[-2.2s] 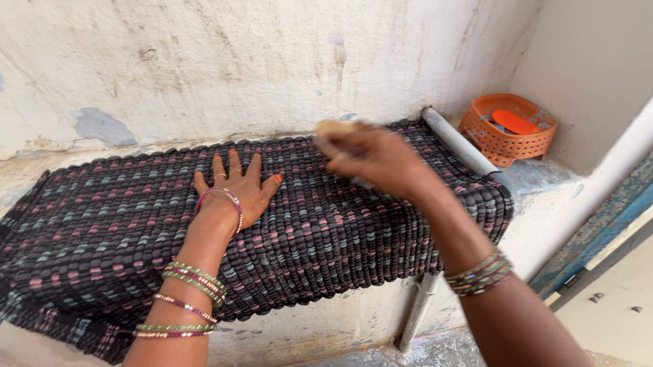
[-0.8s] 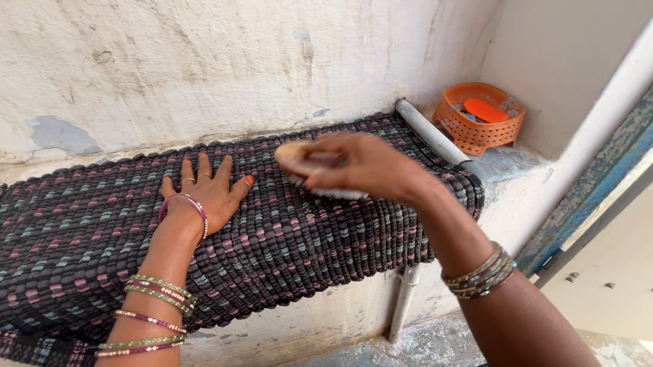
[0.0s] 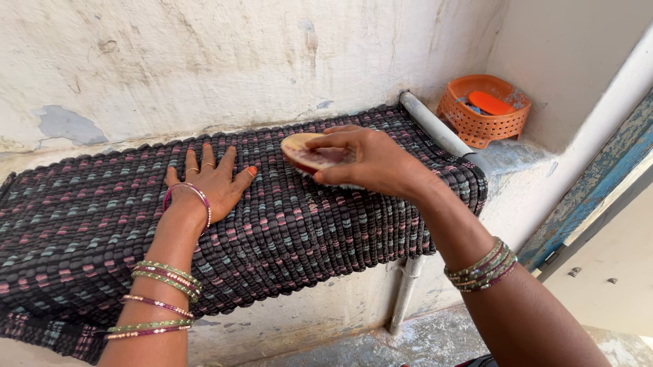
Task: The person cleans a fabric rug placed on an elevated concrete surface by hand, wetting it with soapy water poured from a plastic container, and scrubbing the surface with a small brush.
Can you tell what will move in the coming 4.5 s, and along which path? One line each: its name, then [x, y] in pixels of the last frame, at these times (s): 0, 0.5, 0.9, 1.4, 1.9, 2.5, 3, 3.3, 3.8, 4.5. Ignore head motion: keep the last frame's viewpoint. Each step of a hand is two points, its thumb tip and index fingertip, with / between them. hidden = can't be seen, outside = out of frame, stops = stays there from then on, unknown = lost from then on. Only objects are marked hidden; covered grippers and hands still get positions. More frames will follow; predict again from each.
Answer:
small oval scrub brush: [319, 156] [365, 118] [360, 116] [313, 131] [347, 121] [384, 111] [340, 128] [366, 121] [342, 127] [354, 120]
right hand: [319, 178]/[315, 137] [353, 140]/[359, 111] [346, 136]/[354, 110] [313, 152]/[315, 122] [335, 139]/[341, 111] [368, 129]/[377, 101] [335, 143]/[338, 119] [354, 136]/[360, 109] [338, 144]/[340, 117] [343, 135]/[350, 109]

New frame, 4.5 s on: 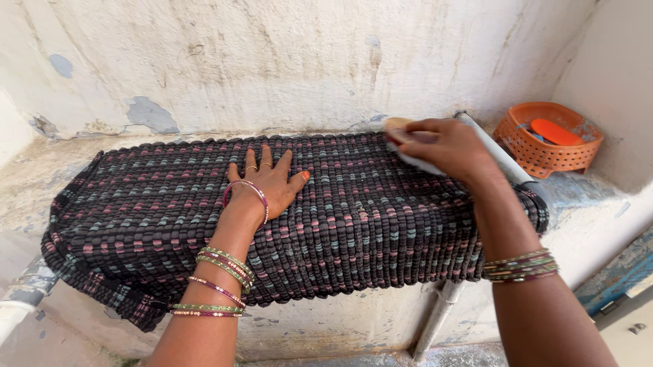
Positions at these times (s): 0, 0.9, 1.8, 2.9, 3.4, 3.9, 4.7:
small oval scrub brush: [411, 139] [387, 140] [389, 152] [276, 142] [328, 137] [239, 138] [229, 162]
left hand: [304, 173]/[287, 152] [303, 174]/[287, 150] [398, 179]/[384, 132] [295, 154]/[281, 128] [340, 148]/[326, 135] [262, 141]/[240, 136] [250, 167]/[229, 149]
right hand: [398, 152]/[407, 127] [382, 157]/[386, 129] [442, 112]/[435, 114] [324, 195]/[321, 167] [323, 195]/[320, 176] [312, 185]/[308, 160] [294, 190]/[295, 153]

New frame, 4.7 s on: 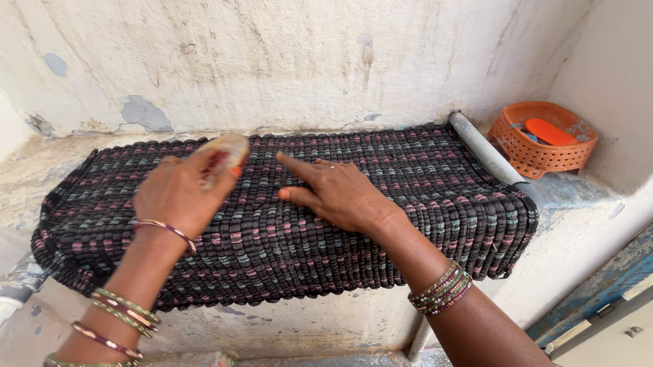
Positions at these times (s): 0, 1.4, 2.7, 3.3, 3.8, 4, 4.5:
small oval scrub brush: [217, 162] [155, 154] [261, 142] [267, 145] [188, 138] [242, 134] [196, 129]
left hand: [238, 168]/[218, 149] [180, 170]/[160, 142] [271, 167]/[263, 134] [276, 168]/[267, 140] [216, 154]/[201, 129] [263, 152]/[250, 128] [212, 146]/[200, 127]
right hand: [281, 192]/[285, 154] [287, 194]/[292, 174] [308, 181]/[301, 166] [310, 180]/[306, 166] stops

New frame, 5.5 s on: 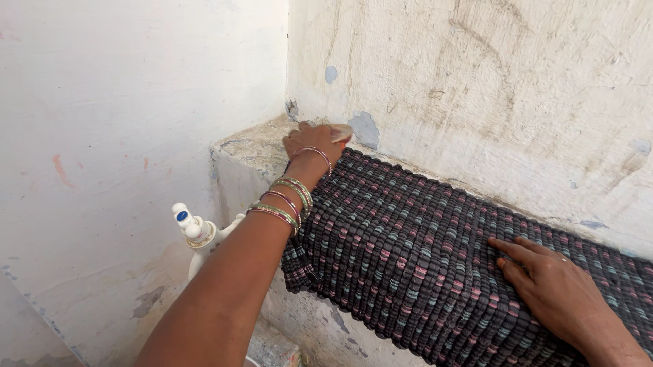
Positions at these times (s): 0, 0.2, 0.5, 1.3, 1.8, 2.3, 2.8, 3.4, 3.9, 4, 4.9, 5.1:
small oval scrub brush: [333, 136] [338, 129] [343, 129] [356, 160] [316, 146] [342, 168] [411, 211] [350, 188] [323, 187] [321, 185] [330, 191] [442, 223]
left hand: [344, 144]/[332, 135] [344, 140]/[337, 130] [342, 141]/[337, 129] [357, 174]/[347, 150] [330, 153]/[321, 148] [353, 183]/[345, 167] [414, 229]/[409, 204] [361, 194]/[353, 184] [320, 186]/[319, 170] [320, 185]/[317, 170] [349, 210]/[336, 179] [452, 255]/[442, 208]

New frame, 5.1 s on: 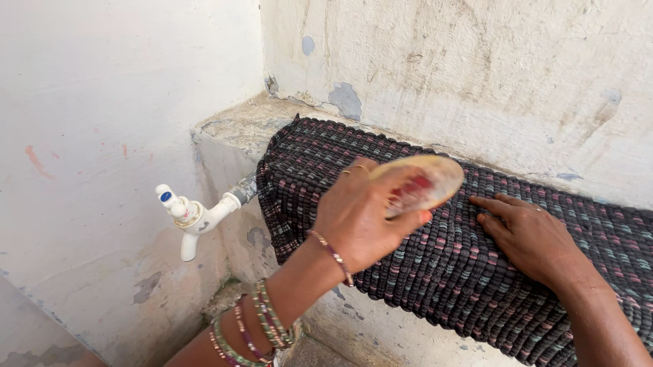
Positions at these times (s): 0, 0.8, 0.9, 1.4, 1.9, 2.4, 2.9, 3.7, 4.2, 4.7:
small oval scrub brush: [415, 186] [402, 138] [430, 153] [310, 127] [376, 140] [412, 147] [346, 134] [370, 139] [444, 166] [420, 150]
left hand: [426, 215]/[414, 170] [412, 157]/[395, 139] [436, 172]/[420, 148] [330, 138]/[313, 124] [386, 158]/[377, 138] [416, 162]/[406, 145] [357, 144]/[346, 128] [378, 150]/[367, 134] [446, 186]/[440, 161] [428, 167]/[419, 149]

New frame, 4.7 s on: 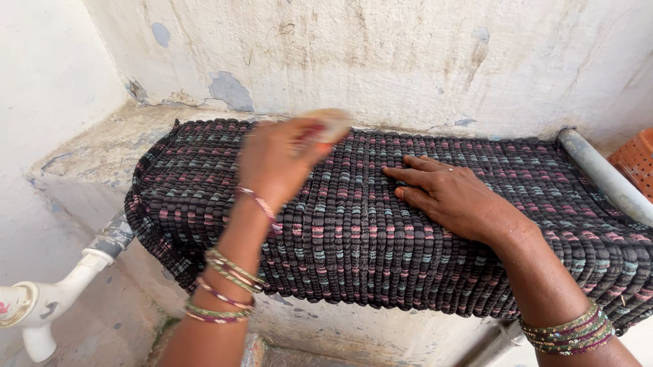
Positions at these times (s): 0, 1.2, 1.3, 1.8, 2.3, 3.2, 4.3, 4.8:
small oval scrub brush: [318, 131] [313, 132] [278, 125] [364, 151] [264, 129] [299, 123] [298, 123] [269, 126]
left hand: [331, 147]/[318, 129] [322, 150]/[310, 126] [287, 138]/[275, 122] [365, 161]/[355, 136] [280, 129]/[259, 116] [306, 128]/[290, 120] [307, 131]/[278, 109] [280, 130]/[257, 120]

